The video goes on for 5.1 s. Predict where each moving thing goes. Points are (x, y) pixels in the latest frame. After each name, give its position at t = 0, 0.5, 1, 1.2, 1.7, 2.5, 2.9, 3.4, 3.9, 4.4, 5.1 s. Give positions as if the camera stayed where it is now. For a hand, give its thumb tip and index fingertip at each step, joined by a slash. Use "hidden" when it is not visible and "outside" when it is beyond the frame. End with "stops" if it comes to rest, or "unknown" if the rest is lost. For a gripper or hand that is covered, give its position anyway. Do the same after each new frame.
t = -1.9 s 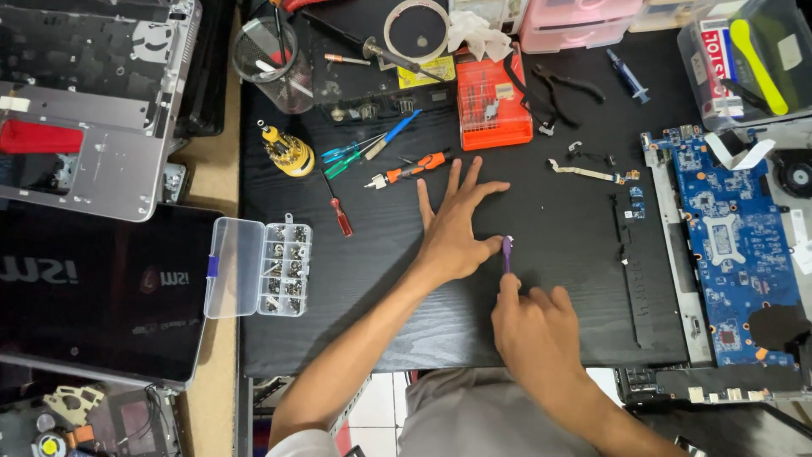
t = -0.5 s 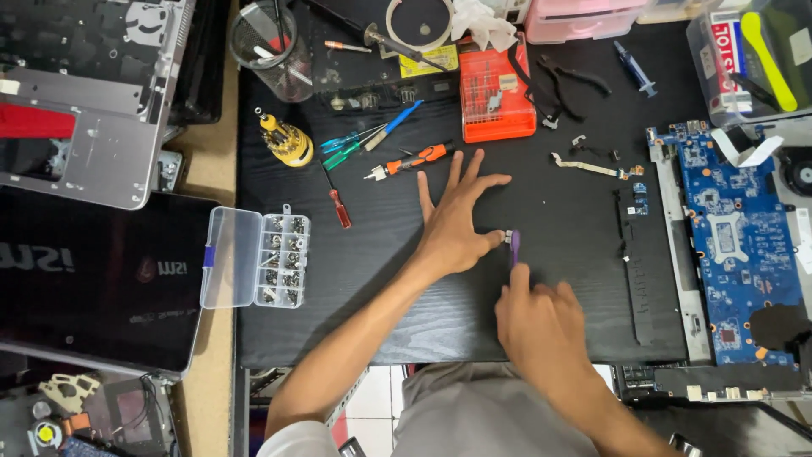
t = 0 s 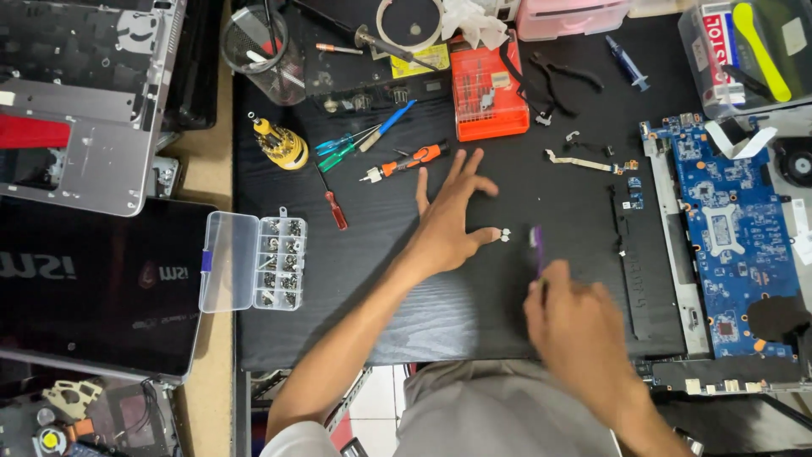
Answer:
purple toothbrush: (540, 258) (544, 232) (523, 241) (518, 245) (522, 246) (514, 247) (514, 249) (512, 257) (510, 242) (509, 256) (516, 259)
left hand: (496, 237)/(493, 204) (508, 243)/(496, 233) (494, 226)/(491, 226) (490, 223)/(486, 222) (496, 231)/(479, 186) (503, 236)/(475, 175) stops
right hand: (535, 289)/(547, 289) (563, 258)/(557, 247) (537, 268)/(536, 255) (533, 271)/(529, 260) (536, 276)/(533, 262) (521, 279)/(522, 275) (516, 281)/(523, 284) (514, 293)/(522, 297) (514, 276)/(518, 268) (516, 296)/(519, 284) (522, 293)/(525, 282)

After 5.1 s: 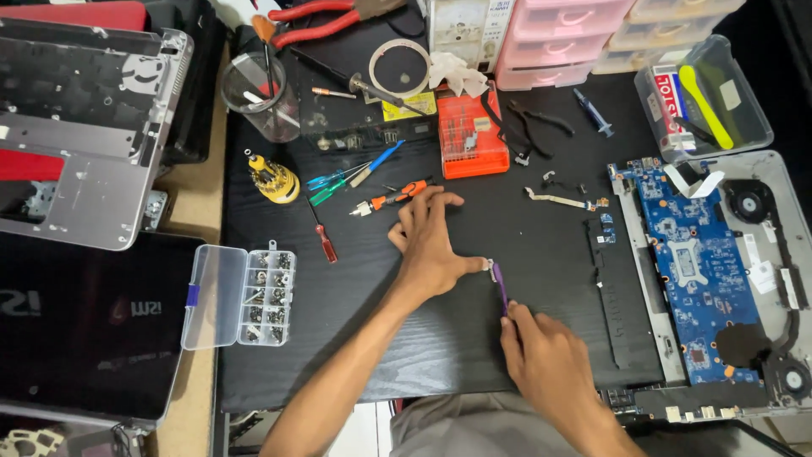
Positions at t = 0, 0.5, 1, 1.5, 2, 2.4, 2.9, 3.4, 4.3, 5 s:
purple toothbrush: (502, 292) (499, 282) (494, 276) (495, 276) (499, 292) (499, 290) (498, 285) (499, 278) (499, 288) (497, 278)
right hand: (509, 325)/(511, 314) (501, 312)/(507, 308) (498, 306)/(503, 302) (496, 305)/(507, 311) (501, 322)/(512, 330) (500, 320)/(513, 329) (501, 313)/(512, 319) (500, 308)/(514, 317) (499, 318)/(511, 326) (501, 309)/(512, 318)

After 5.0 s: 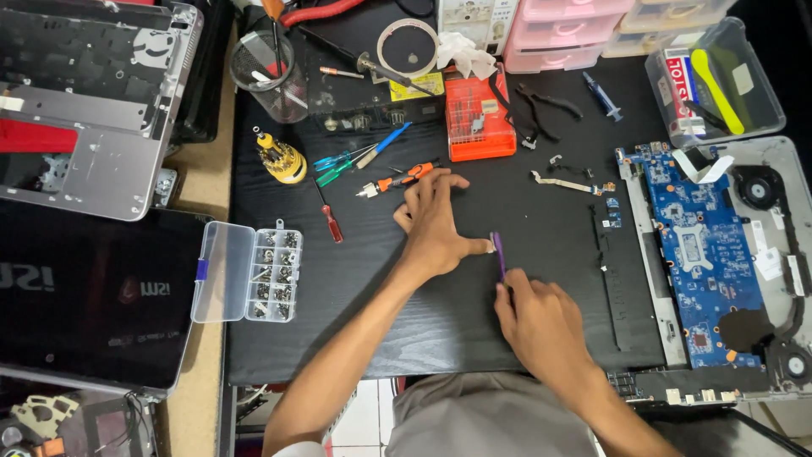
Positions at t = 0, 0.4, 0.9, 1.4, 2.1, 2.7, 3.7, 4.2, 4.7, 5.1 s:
left hand: (491, 251)/(468, 190) (493, 251)/(468, 191) (492, 251)/(467, 191) (495, 251)/(467, 191) (492, 251)/(469, 190) (494, 251)/(472, 195) (492, 252)/(489, 253) (492, 249)/(493, 247) (492, 249)/(487, 249) (492, 246)/(478, 258)

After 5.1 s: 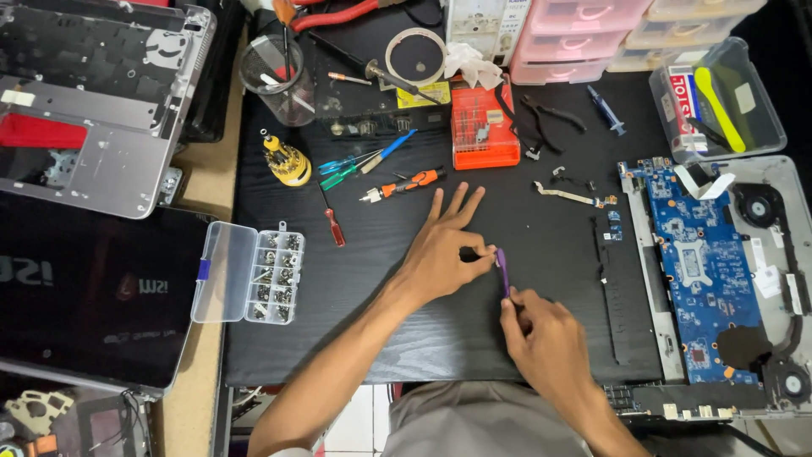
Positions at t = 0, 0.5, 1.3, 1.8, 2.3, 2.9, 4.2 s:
right hand: (506, 308)/(512, 313) (507, 295)/(511, 295) (505, 294)/(511, 291) (504, 310)/(510, 312) (505, 304)/(511, 303) (505, 311)/(516, 324) (506, 310)/(514, 320)

